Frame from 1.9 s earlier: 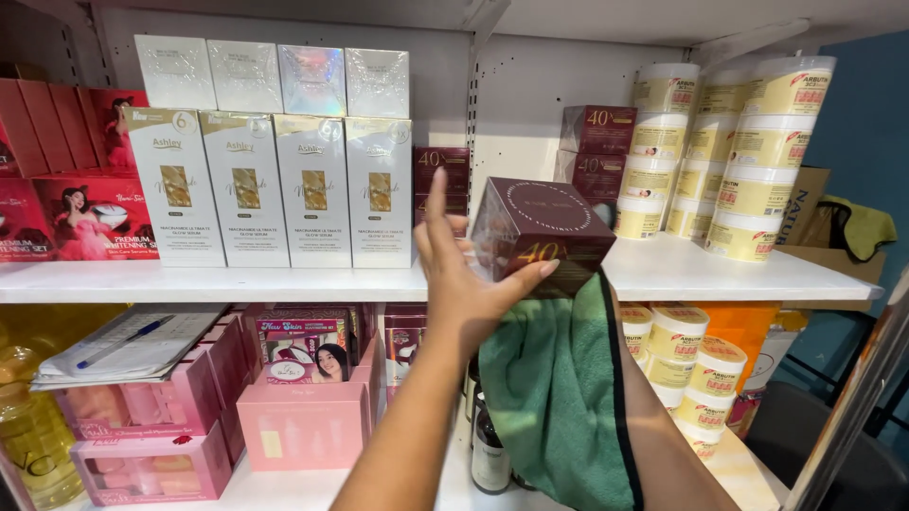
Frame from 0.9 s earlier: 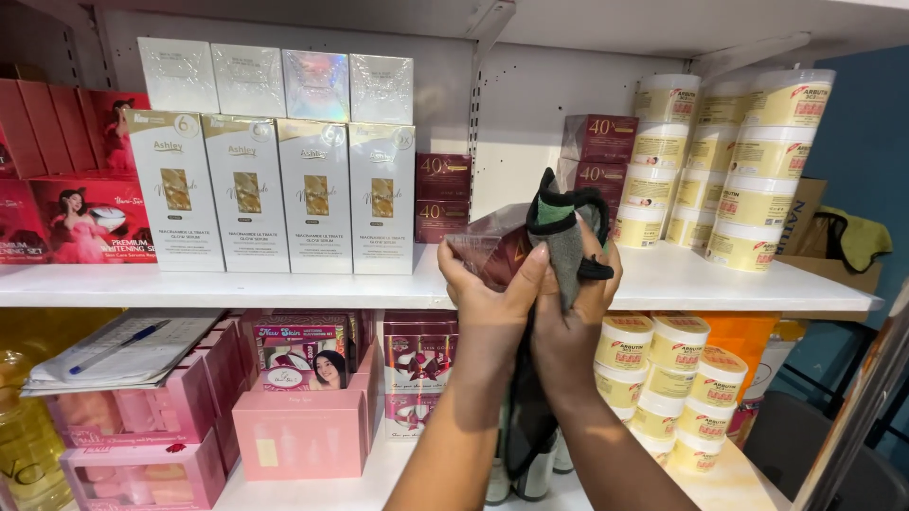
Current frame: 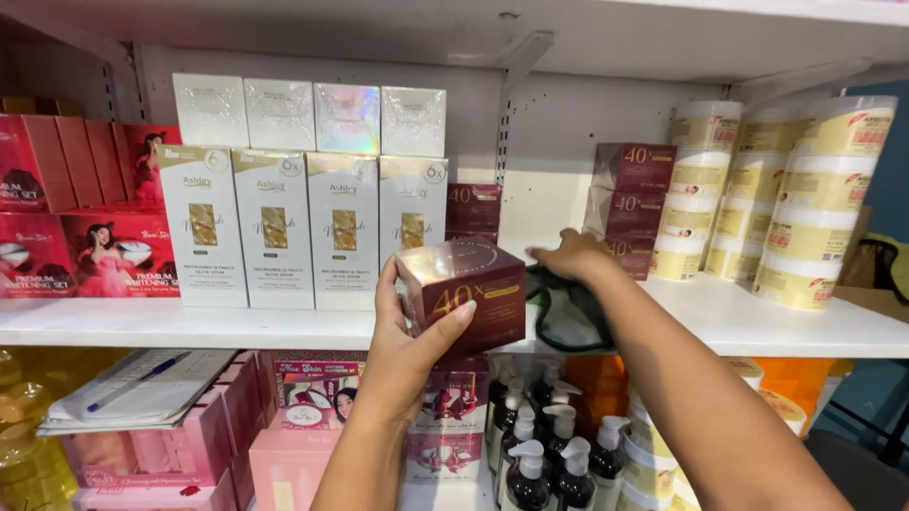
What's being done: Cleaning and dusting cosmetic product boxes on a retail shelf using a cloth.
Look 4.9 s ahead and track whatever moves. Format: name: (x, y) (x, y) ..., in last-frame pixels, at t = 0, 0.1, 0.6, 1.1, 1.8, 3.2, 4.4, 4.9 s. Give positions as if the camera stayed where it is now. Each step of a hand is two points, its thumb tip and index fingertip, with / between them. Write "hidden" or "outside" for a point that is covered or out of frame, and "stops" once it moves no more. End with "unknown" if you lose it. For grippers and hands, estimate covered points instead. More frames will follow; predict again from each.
green and grey cleaning cloth: (571, 309) (572, 308) (572, 308) (572, 308) (572, 308) (729, 355) (620, 343) (702, 354)
maroon 40X cosmetic box: (463, 295) (471, 292) (562, 237) (516, 156) (483, 156) stops
left hand: (465, 311)/(406, 253) (475, 304)/(414, 246) (552, 219)/(496, 199) (544, 260)/(475, 221) (518, 262)/(465, 220) (505, 267)/(471, 232) (518, 268)/(496, 244) (519, 264)/(511, 242)
right hand: (527, 252)/(566, 235) (534, 240)/(562, 228) (562, 264)/(570, 188) (510, 176)/(528, 122) (475, 171)/(521, 126) (673, 310)/(626, 306) (575, 313)/(553, 296) (688, 304)/(687, 294)

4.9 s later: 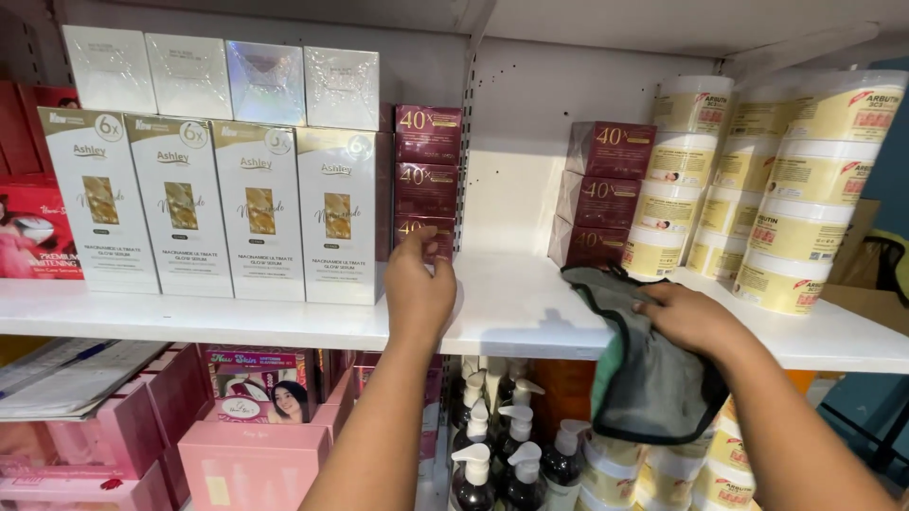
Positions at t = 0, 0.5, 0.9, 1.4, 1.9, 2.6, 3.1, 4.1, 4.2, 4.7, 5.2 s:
green and grey cleaning cloth: (646, 362) (468, 382) (560, 361) (687, 199) (680, 185) (668, 194) (657, 209) (490, 341) (457, 320) (556, 284) (468, 318)
maroon 40X cosmetic box: (612, 149) (612, 149) (612, 149) (612, 149) (607, 145) (603, 140) (540, 173) (479, 299) (466, 307) (511, 281) (474, 270)
left hand: (438, 257)/(432, 232) (451, 262)/(439, 240) (462, 269)/(451, 247) (563, 237)/(536, 214) (629, 149)/(560, 144) (630, 155)/(567, 131) (563, 183)/(488, 148) (491, 343)/(452, 264) (497, 332)/(494, 284) (518, 355)/(461, 229) (423, 242)/(430, 228)
right hand: (636, 306)/(638, 294) (457, 321)/(456, 301) (547, 278)/(547, 261) (730, 182)/(737, 176) (724, 178)/(728, 170) (705, 179)/(707, 172) (701, 184)/(706, 171) (477, 278)/(477, 247) (447, 299)/(447, 263) (555, 223)/(542, 215) (491, 270)/(541, 238)

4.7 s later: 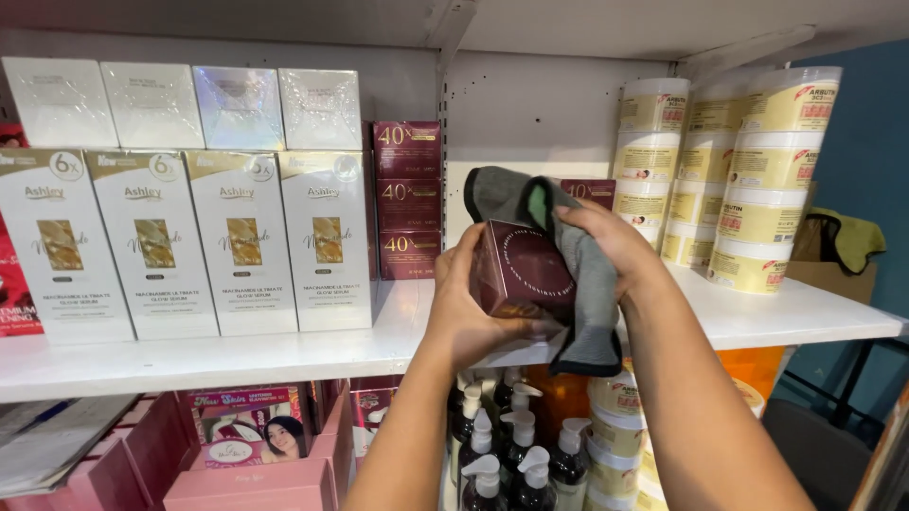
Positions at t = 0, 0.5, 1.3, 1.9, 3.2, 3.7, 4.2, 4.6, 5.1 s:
green and grey cleaning cloth: (575, 263) (508, 299) (527, 316) (549, 336) (645, 306) (565, 322) (594, 316) (563, 304) (645, 288)
maroon 40X cosmetic box: (521, 270) (486, 263) (490, 274) (494, 267) (528, 256) (502, 282) (522, 283) (500, 275) (488, 267)
left hand: (546, 333)/(477, 222) (446, 237)/(443, 226) (492, 254)/(455, 229) (472, 235)/(423, 222) (557, 275)/(464, 228) (529, 311)/(500, 231) (538, 325)/(493, 224) (514, 273)/(470, 233) (493, 252)/(428, 238)
right hand: (561, 210)/(544, 205) (514, 256)/(555, 223) (539, 242)/(556, 216) (552, 243)/(540, 212) (597, 233)/(584, 203) (516, 248)/(505, 214) (560, 235)/(538, 254) (555, 211)/(540, 240) (611, 262)/(638, 229)

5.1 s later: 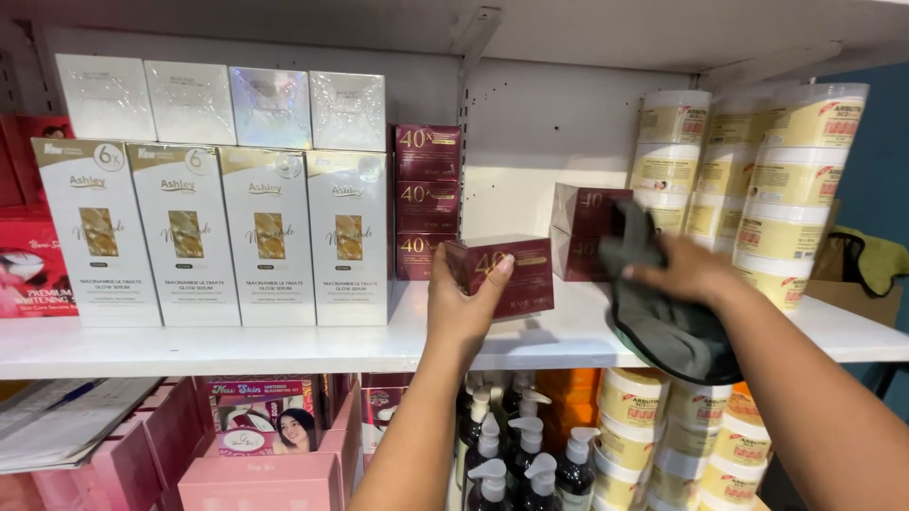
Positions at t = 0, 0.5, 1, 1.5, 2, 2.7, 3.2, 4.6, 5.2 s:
green and grey cleaning cloth: (660, 305) (695, 309) (695, 309) (695, 309) (695, 309) (695, 309) (680, 328) (706, 225) (699, 263)
maroon 40X cosmetic box: (503, 277) (503, 283) (500, 274) (492, 255) (485, 262) (477, 251) stops
maroon 40X cosmetic box: (589, 210) (589, 210) (589, 210) (589, 210) (589, 210) (589, 210) (589, 210) (606, 170) (586, 260)
left hand: (509, 262)/(444, 244) (508, 266)/(449, 253) (479, 278)/(411, 242) (471, 306)/(442, 260) (488, 316)/(458, 275) (522, 321)/(479, 274) (621, 277)/(581, 232) (630, 189)/(561, 150) (596, 304)/(519, 195)
right hand: (626, 277)/(655, 245) (517, 303)/(508, 223) (512, 289)/(505, 244) (494, 275)/(499, 231) (487, 278)/(487, 236) (541, 256)/(544, 214) (641, 313)/(635, 291) (729, 209)/(749, 191) (673, 213)/(646, 183)

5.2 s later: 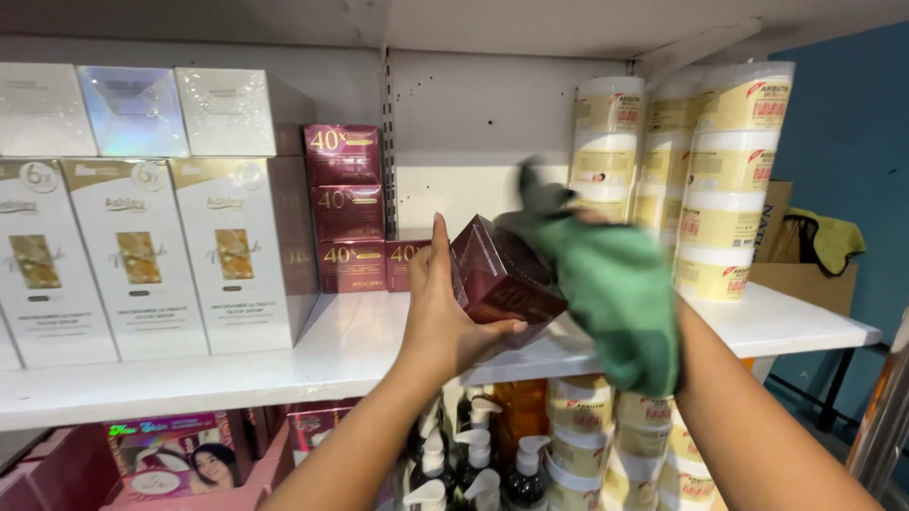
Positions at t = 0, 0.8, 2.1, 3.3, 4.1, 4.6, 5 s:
green and grey cleaning cloth: (604, 284) (440, 318) (447, 312) (464, 374) (532, 299) (491, 346) (511, 298)
maroon 40X cosmetic box: (504, 277) (416, 284) (415, 267) (452, 257) (458, 298) (450, 267) (418, 289)
left hand: (519, 324)/(425, 207) (463, 333)/(403, 241) (427, 277)/(367, 246) (411, 288)/(381, 239) (372, 320)/(366, 237) (463, 320)/(348, 223) (453, 332)/(296, 229)
right hand: (582, 222)/(555, 188) (435, 262)/(468, 221) (453, 276)/(488, 247) (462, 285)/(430, 267) (526, 253)/(503, 256) (504, 293)/(489, 276) (519, 247)/(541, 218)

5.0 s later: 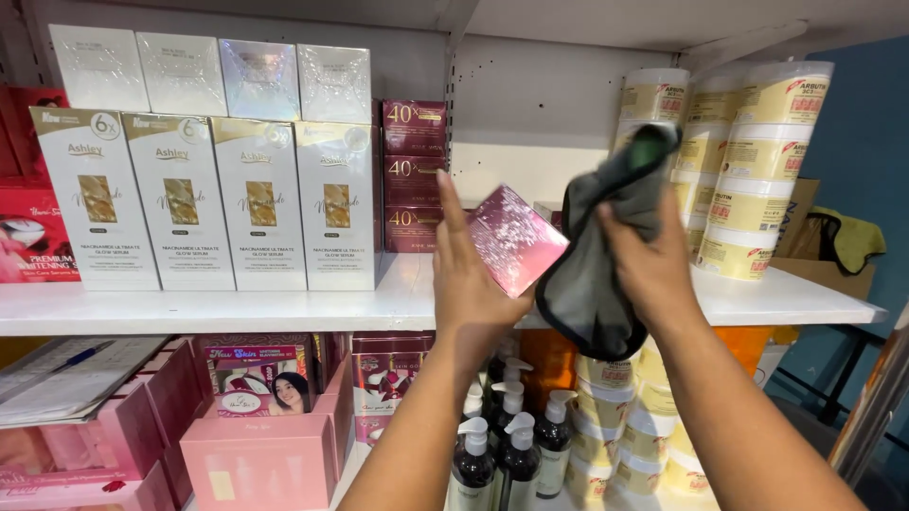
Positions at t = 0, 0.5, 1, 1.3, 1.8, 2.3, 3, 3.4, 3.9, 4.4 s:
green and grey cleaning cloth: (604, 248) (560, 278) (550, 273) (599, 288) (628, 275) (594, 252) (594, 252) (594, 252) (594, 252) (614, 279)
maroon 40X cosmetic box: (511, 241) (507, 271) (489, 251) (504, 250) (496, 184) (510, 162) (474, 177) (474, 179) (478, 184) (483, 188)
left hand: (540, 279)/(428, 179) (517, 290)/(470, 194) (545, 297)/(418, 207) (523, 287)/(417, 204) (490, 201)/(451, 182) (505, 175)/(448, 146) (453, 259)/(446, 239) (456, 269)/(449, 241) (456, 268)/(450, 223) (462, 261)/(460, 228)
right hand: (601, 210)/(620, 186) (512, 216)/(506, 187) (544, 219)/(534, 216) (588, 253)/(574, 231) (589, 218)/(590, 187) (517, 166)/(526, 137) (475, 181)/(488, 153) (474, 182)/(500, 148) (477, 197)/(510, 153) (565, 276)/(567, 240)

